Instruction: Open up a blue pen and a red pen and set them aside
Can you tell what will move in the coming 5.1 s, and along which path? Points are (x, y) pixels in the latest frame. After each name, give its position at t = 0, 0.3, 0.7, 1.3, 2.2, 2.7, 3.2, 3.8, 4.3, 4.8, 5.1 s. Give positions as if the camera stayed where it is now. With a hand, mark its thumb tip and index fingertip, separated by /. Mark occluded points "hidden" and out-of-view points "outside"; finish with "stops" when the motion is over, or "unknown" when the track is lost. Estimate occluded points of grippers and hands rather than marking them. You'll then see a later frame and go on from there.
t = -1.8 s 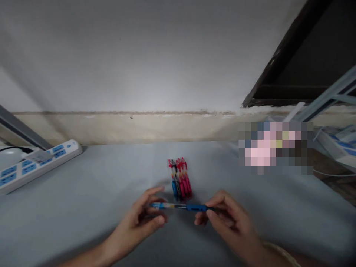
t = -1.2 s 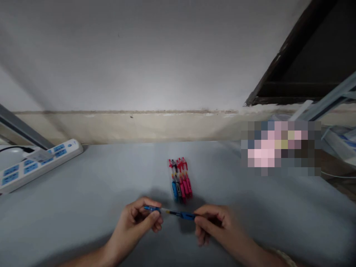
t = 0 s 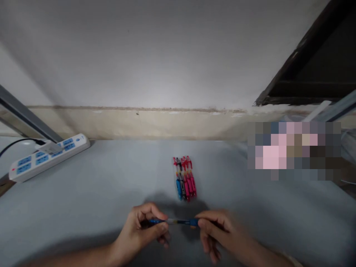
blue pen with blue clicker: (178, 222) (178, 218) (179, 215) (179, 210) (179, 211) (179, 214) (178, 209) (162, 211) (161, 212) (163, 214) (162, 197)
left hand: (170, 222)/(164, 223) (168, 218)/(162, 219) (167, 215)/(161, 217) (162, 211)/(154, 213) (165, 214)/(156, 215) (166, 212)/(158, 213) (168, 210)/(164, 205) (161, 189)/(157, 178) (161, 188)/(157, 179) (160, 189)/(154, 183) (168, 180)/(163, 167)
right hand: (194, 221)/(188, 232) (200, 211)/(194, 232) (200, 214)/(203, 226) (205, 211)/(208, 214) (204, 215)/(201, 217) (204, 213)/(201, 225) (199, 208)/(205, 237) (197, 208)/(194, 228) (196, 210)/(195, 228) (196, 215)/(196, 229) (190, 209)/(178, 198)

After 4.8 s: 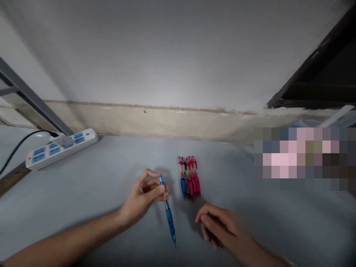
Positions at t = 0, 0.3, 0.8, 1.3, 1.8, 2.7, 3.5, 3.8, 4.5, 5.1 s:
blue pen with blue clicker: (168, 210) (167, 194) (170, 173) stops
red pen with blue grip: (182, 177) (182, 177) (186, 171) (211, 191) (182, 204) (183, 206) (191, 199) (190, 200) (183, 212) (182, 209)
left hand: (166, 186)/(159, 180) (173, 177)/(168, 165) (177, 159)/(175, 152) (163, 189)/(162, 182) (171, 202)/(166, 203) (169, 204)/(164, 208) (158, 192)/(153, 201) (159, 192)/(154, 202) (170, 208)/(163, 211) (167, 205)/(161, 209)
right hand: (200, 214)/(199, 228) (194, 208)/(183, 196) (190, 191)/(185, 189) (228, 187)/(222, 190) (206, 201)/(197, 202) (205, 209)/(203, 214) (223, 205)/(225, 208) (222, 205)/(221, 206) (207, 209)/(210, 235) (204, 212)/(205, 223)

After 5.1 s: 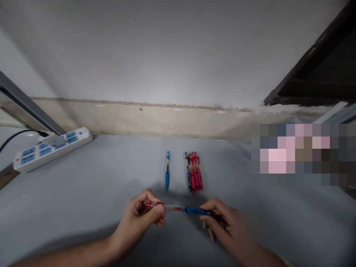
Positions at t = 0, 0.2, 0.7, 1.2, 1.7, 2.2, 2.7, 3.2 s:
red pen with blue grip: (179, 208) (180, 208) (179, 207) (177, 205) (163, 206) (164, 204) (164, 205) (159, 193)
left hand: (164, 205)/(158, 209) (164, 204)/(159, 208) (163, 199)/(160, 200) (164, 202)/(161, 200) (161, 186)/(156, 174) (160, 181)/(156, 174) (160, 182)/(155, 175) (160, 172)/(155, 164)
right hand: (201, 211)/(202, 221) (201, 214)/(199, 216) (211, 203)/(197, 208) (194, 209)/(201, 231) (193, 213)/(188, 219) stops

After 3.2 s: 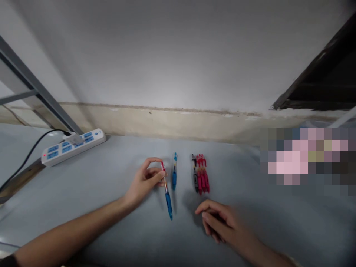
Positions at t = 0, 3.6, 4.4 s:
red pen with blue grip: (167, 191) (166, 167) (166, 167)
left hand: (168, 170)/(163, 163) (167, 189)/(168, 184) (166, 187)/(168, 184)
right hand: (199, 211)/(196, 217) (306, 157)/(308, 154) (311, 150)/(312, 149)

